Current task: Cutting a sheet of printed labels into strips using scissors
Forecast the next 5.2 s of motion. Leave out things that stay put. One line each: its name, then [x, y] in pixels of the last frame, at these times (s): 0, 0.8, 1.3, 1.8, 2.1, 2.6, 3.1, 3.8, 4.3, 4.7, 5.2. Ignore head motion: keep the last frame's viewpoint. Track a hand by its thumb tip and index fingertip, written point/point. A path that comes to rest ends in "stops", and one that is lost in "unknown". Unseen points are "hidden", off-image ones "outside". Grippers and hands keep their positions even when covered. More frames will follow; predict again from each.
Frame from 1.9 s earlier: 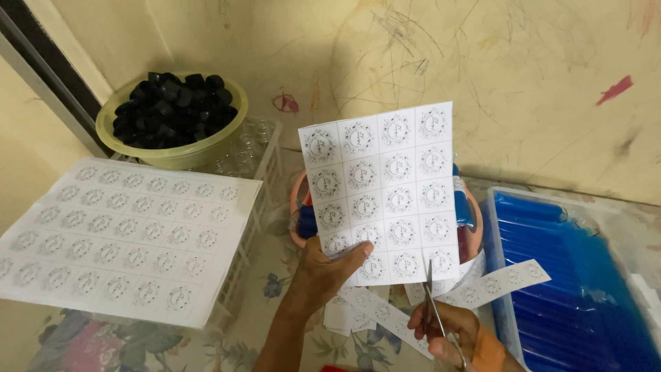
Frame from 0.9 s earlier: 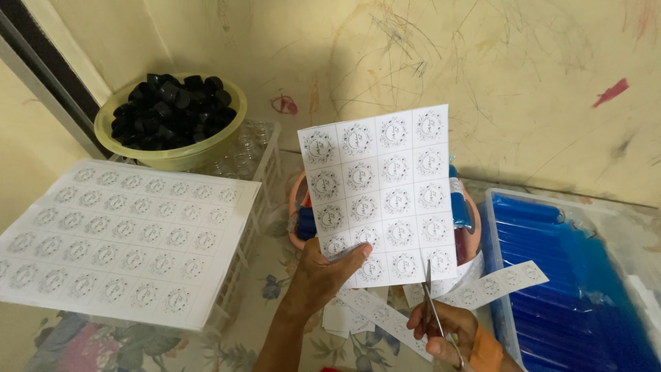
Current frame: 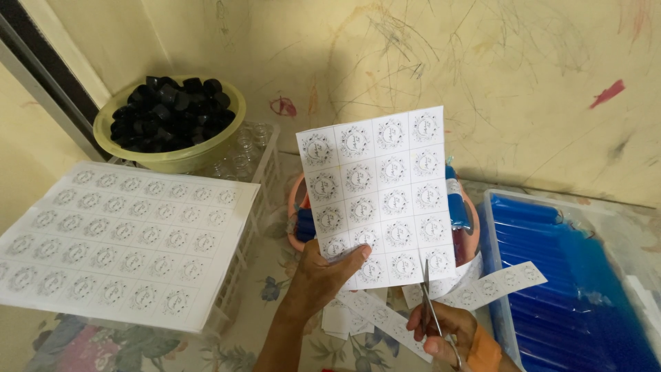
white printed label sheet: [377, 199] [371, 197] [368, 197] [367, 197] [367, 197] [367, 199] [370, 200] [388, 213] stops
left hand: [365, 251]/[343, 233] [362, 251]/[344, 230] [362, 250]/[337, 232] [362, 249]/[349, 227] [361, 249]/[351, 229] [363, 252]/[355, 232] [364, 254]/[347, 235] [374, 261]/[360, 231] [374, 264]/[359, 240] [375, 265]/[361, 247] [375, 265]/[357, 252]
right hand: [428, 343]/[412, 329] [419, 335]/[418, 338] [418, 335]/[420, 339] [416, 335]/[423, 339] [416, 338]/[426, 338] [414, 337]/[425, 339] [419, 338]/[420, 335] [420, 336]/[417, 329] [421, 335]/[420, 331] [418, 334]/[422, 337] [417, 331]/[426, 338]

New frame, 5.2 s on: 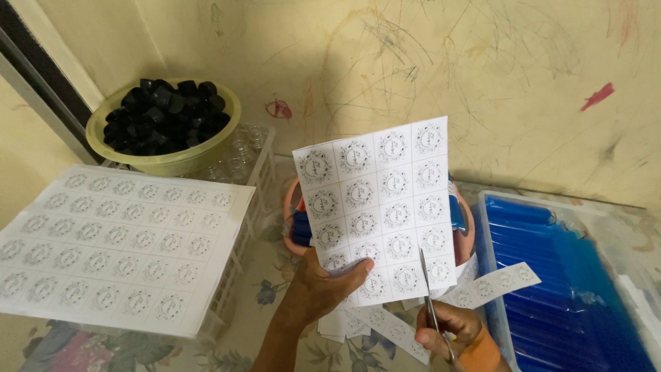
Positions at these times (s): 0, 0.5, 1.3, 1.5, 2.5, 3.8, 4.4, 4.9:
white printed label sheet: [379, 214] [378, 213] [378, 214] [380, 215] [398, 230] stops
left hand: [370, 267]/[353, 254] [369, 264]/[360, 247] [370, 267]/[357, 255] [372, 270]/[353, 254] [364, 288]/[377, 276] [363, 286]/[375, 277] [365, 282]/[374, 277] [366, 290]/[375, 276]
right hand: [413, 333]/[422, 340] [413, 335]/[422, 335] [413, 334]/[424, 336] [414, 336]/[418, 336] [426, 335]/[419, 326] [423, 333]/[428, 337] [421, 337]/[427, 329] [420, 336]/[424, 331]

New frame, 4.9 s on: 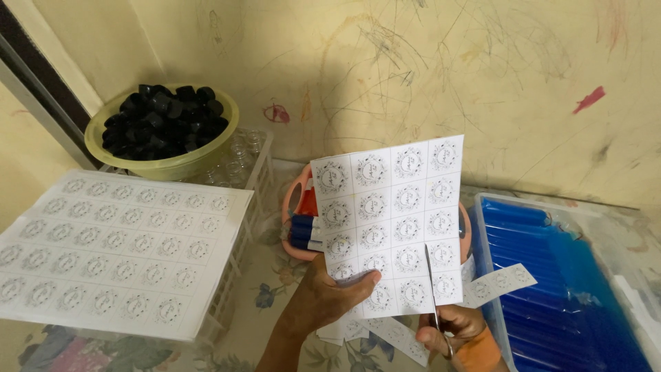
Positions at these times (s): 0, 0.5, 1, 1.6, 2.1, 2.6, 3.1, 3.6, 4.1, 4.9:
white printed label sheet: [390, 229] [358, 207] [386, 224] [412, 239] [412, 240] [412, 240] [411, 240] stops
metal scissors: [435, 303] [466, 313] [439, 308] [448, 303] [450, 304] [449, 302] stops
left hand: [363, 292]/[372, 277] [348, 252]/[337, 221] [370, 268]/[362, 243] [395, 285]/[388, 259] [394, 286]/[389, 256] [390, 300]/[387, 281] [392, 286]/[386, 263] [384, 299]/[387, 285] [393, 287]/[381, 264] [388, 290]/[367, 258]
right hand: [418, 337]/[421, 332] [471, 347]/[461, 356] [440, 338]/[433, 349] [437, 328]/[419, 311] [436, 331]/[426, 298] [431, 328]/[426, 295] [432, 326]/[429, 291] [430, 327]/[429, 295] stops

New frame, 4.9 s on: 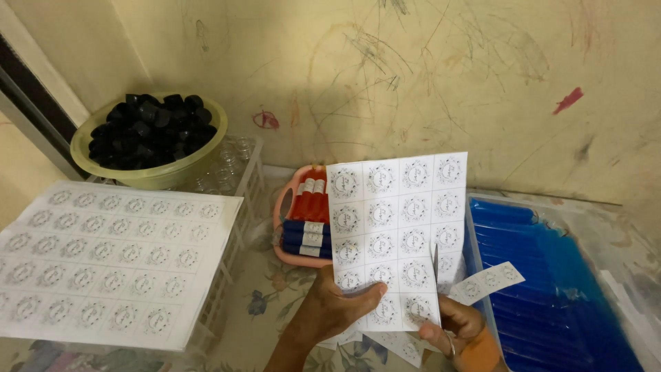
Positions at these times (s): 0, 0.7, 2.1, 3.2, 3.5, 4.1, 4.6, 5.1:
white printed label sheet: [397, 242] [410, 252] [407, 252] [410, 255] [417, 261] [418, 264] stops
metal scissors: [438, 300] [445, 300] [444, 296] [445, 299] [450, 298] [451, 300] [457, 298] [456, 295]
left hand: [380, 292]/[359, 262] [390, 296]/[379, 256] [389, 296]/[383, 265] [390, 297]/[384, 262] [394, 303]/[377, 258] [396, 305]/[390, 271] [402, 307]/[398, 276] [402, 307]/[398, 273]
right hand: [420, 329]/[419, 296] [428, 321]/[416, 297] [424, 322]/[420, 288] [428, 320]/[415, 296] [435, 320]/[425, 285] [432, 320]/[426, 292] [438, 314]/[426, 286] [438, 315]/[433, 287]

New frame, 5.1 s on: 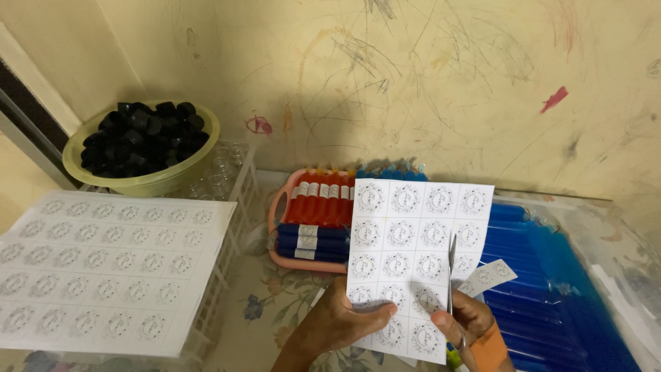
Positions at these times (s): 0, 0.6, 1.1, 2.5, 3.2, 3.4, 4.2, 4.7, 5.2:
white printed label sheet: [414, 266] [413, 265] [413, 265] [422, 273] stops
left hand: [395, 307]/[392, 273] [393, 306]/[387, 274] [394, 306]/[387, 273] [398, 311]/[397, 290] [399, 317]/[390, 295] [401, 317]/[392, 291] [402, 319]/[395, 302] stops
right hand: [433, 314]/[428, 287] [430, 313]/[431, 289] [428, 316]/[429, 287] [443, 310]/[430, 280] [444, 312]/[433, 278] [449, 311]/[438, 276] [446, 311]/[442, 280] [443, 311]/[440, 282] [441, 309]/[439, 281]

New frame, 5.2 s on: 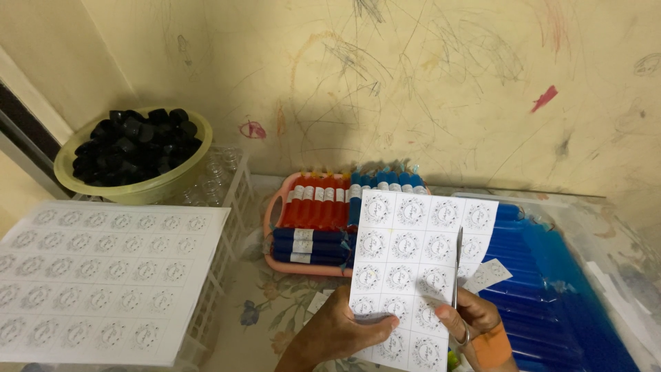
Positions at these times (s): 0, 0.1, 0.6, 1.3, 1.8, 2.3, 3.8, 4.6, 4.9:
white printed label sheet: [417, 277] [417, 277] [416, 276] [408, 285] [387, 294] [394, 306] stops
metal scissors: [455, 288] [455, 288] [454, 287] [449, 294] [429, 300] [436, 304] [433, 299] stops
left hand: [396, 319]/[393, 301] [397, 318]/[393, 303] [398, 318]/[394, 298] [340, 282]/[368, 268] [369, 288]/[363, 254] [374, 298]/[360, 264] [375, 300]/[368, 275] [375, 301]/[369, 278] [374, 299]/[366, 270]
right hand: [437, 310]/[435, 282] [437, 309]/[434, 284] [435, 310]/[435, 280] [431, 321]/[434, 294] [414, 328]/[411, 290] [422, 328]/[407, 290] [419, 326]/[409, 296] stops

